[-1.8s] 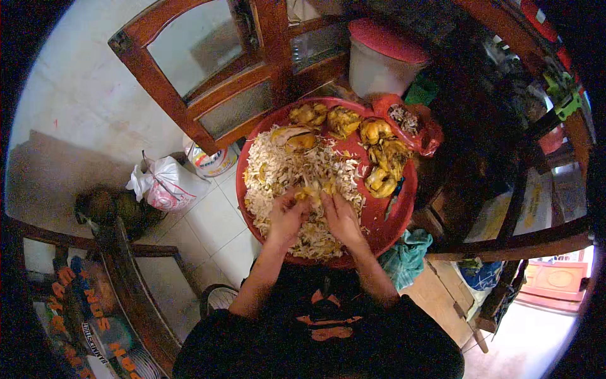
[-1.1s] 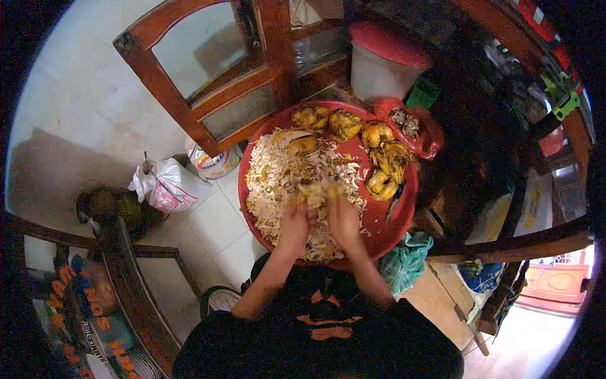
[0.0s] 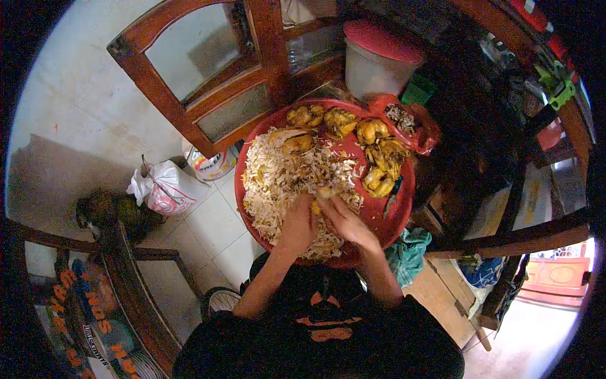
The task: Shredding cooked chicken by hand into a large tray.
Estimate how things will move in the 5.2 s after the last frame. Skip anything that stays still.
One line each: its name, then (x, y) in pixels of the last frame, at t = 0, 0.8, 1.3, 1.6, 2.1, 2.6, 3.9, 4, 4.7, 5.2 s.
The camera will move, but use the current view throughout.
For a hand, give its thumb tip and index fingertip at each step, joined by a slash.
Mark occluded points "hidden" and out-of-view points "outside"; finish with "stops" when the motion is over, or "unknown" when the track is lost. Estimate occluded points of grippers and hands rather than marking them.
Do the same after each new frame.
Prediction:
partly shredded chicken chunk: (320, 200) (335, 197) hidden hidden hidden hidden hidden hidden hidden hidden
left hand: (310, 211)/(309, 197) (310, 205)/(310, 191) (311, 211)/(310, 206) (305, 214)/(300, 209) (303, 215)/(304, 204) (299, 206)/(297, 199) (305, 203)/(308, 202) (305, 203)/(308, 201) (298, 202)/(301, 202) (310, 207)/(312, 196)
right hand: (324, 214)/(322, 199) (347, 193)/(342, 201) (321, 214)/(320, 201) (317, 211)/(316, 202) (325, 202)/(324, 195) (324, 203)/(319, 193) (331, 201)/(324, 206) (325, 206)/(317, 209) (396, 141)/(398, 133) (348, 189)/(347, 183)

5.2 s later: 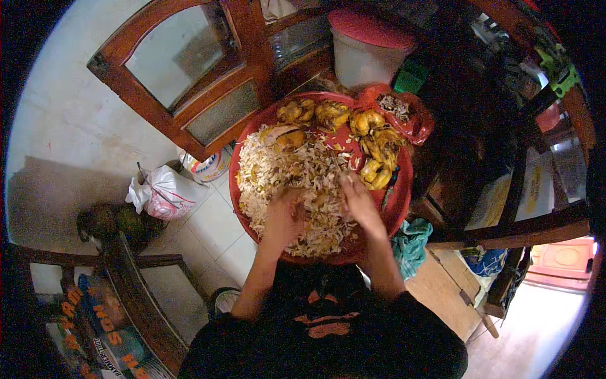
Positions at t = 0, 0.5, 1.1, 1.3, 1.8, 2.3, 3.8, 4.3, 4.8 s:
small black-handled knife: hidden hidden (333, 219) (335, 209) (331, 203) (327, 197) hidden hidden hidden
left hand: (304, 206)/(305, 195) (326, 219)/(324, 207) (311, 201)/(305, 185) (308, 198)/(302, 182) (310, 199)/(302, 181) (311, 198)/(305, 188) (304, 195)/(302, 187) stops
right hand: (342, 184)/(342, 177) (354, 194)/(348, 192) (332, 208)/(325, 205) (336, 202)/(327, 195) (327, 204)/(325, 188) (330, 199)/(326, 204) (322, 201)/(321, 198) stops

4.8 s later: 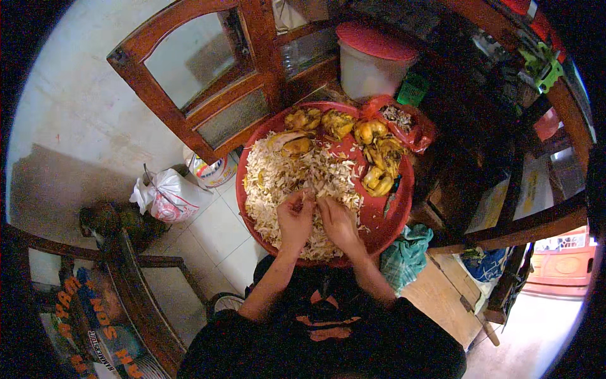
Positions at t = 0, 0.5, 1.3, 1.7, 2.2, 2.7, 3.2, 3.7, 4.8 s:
partly shredded chicken chunk: (312, 196) (314, 192) (316, 195) (319, 196) (312, 197) (318, 197) (316, 200) (321, 197) (325, 195)
left hand: (309, 197)/(308, 194) (305, 195)/(307, 190) (311, 204)/(312, 192) (317, 205)/(317, 194) (312, 200)/(310, 193) (306, 202)/(307, 204) (314, 206)/(312, 200) (321, 207)/(313, 193) (315, 204)/(316, 200)
right hand: (322, 204)/(323, 199) (331, 205)/(325, 196) (323, 210)/(320, 187) (326, 208)/(329, 184) (336, 204)/(337, 189) (325, 211)/(326, 190) (323, 206)/(324, 193) (330, 204)/(328, 205) (330, 211)/(328, 195)

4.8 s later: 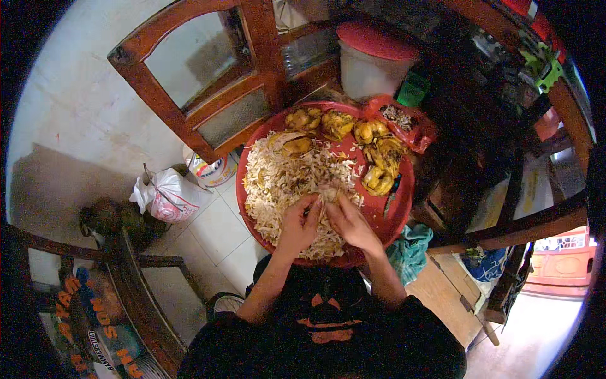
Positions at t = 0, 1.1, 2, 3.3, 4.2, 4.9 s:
left hand: (317, 203)/(318, 199) (314, 206)/(317, 197) (315, 203)/(315, 200) (320, 208)/(316, 211) stops
right hand: (332, 210)/(330, 194) (328, 215)/(332, 197) (329, 211)/(331, 196) (325, 214)/(334, 197) (368, 186)/(356, 189) (334, 218)/(332, 208)

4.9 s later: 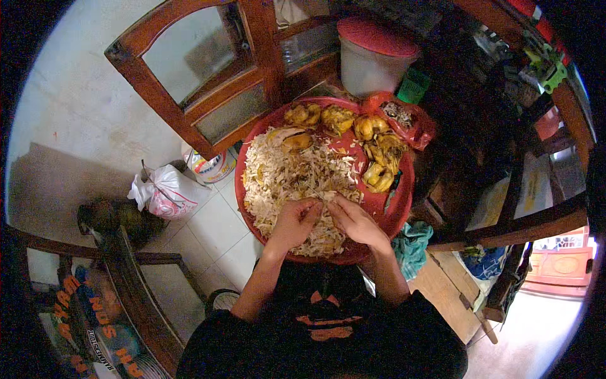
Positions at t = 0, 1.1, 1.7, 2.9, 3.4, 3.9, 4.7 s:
yellow bone-in chicken piece: (378, 176) (378, 176) (378, 176) (378, 176) (383, 201) stops
yellow-skinned chicken breast piece: (296, 141) (296, 141) (296, 141) (296, 141) (296, 141) (302, 142) (313, 116)
left hand: (320, 206)/(320, 208) (313, 209)/(313, 205) (265, 182)/(265, 185) (385, 148)/(388, 136) (381, 197)/(383, 174) (295, 152)/(288, 140) (308, 130)/(308, 117)
right hand: (334, 214)/(331, 204) (340, 194)/(340, 188) (335, 230)/(335, 203) (442, 124)/(449, 123) (443, 127)/(450, 125) stops

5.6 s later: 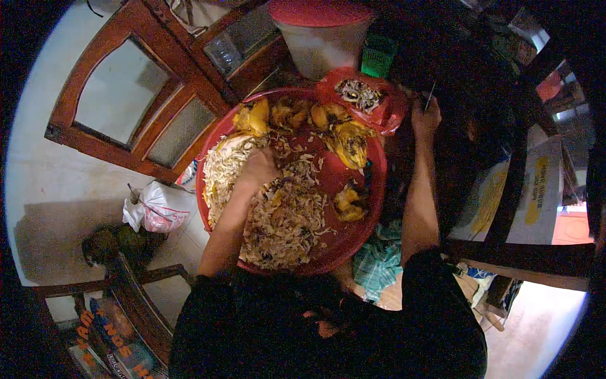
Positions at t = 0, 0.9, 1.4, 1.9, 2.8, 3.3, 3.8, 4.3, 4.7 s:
small black-handled knife: (429, 98) (430, 100) (426, 96) (323, 185) hidden hidden hidden hidden hidden
yellow bone-in chicken piece: (349, 204) (350, 200) (289, 196) (276, 191) (327, 204) stops
left hand: (268, 169)/(266, 158) (346, 214)/(349, 192) (303, 210)/(294, 184) (284, 201)/(273, 185) (278, 224)/(283, 218) (276, 225)/(278, 222) (267, 229)/(266, 221) (261, 227)/(263, 222) (256, 222)/(262, 221)
right hand: (416, 97)/(425, 95) (418, 98)/(427, 95) (413, 97)/(420, 95) (300, 201)/(308, 183) (288, 222)/(290, 198) (299, 197)/(303, 194) (300, 198)/(298, 202) (302, 202)/(303, 191) (285, 219)/(285, 205)

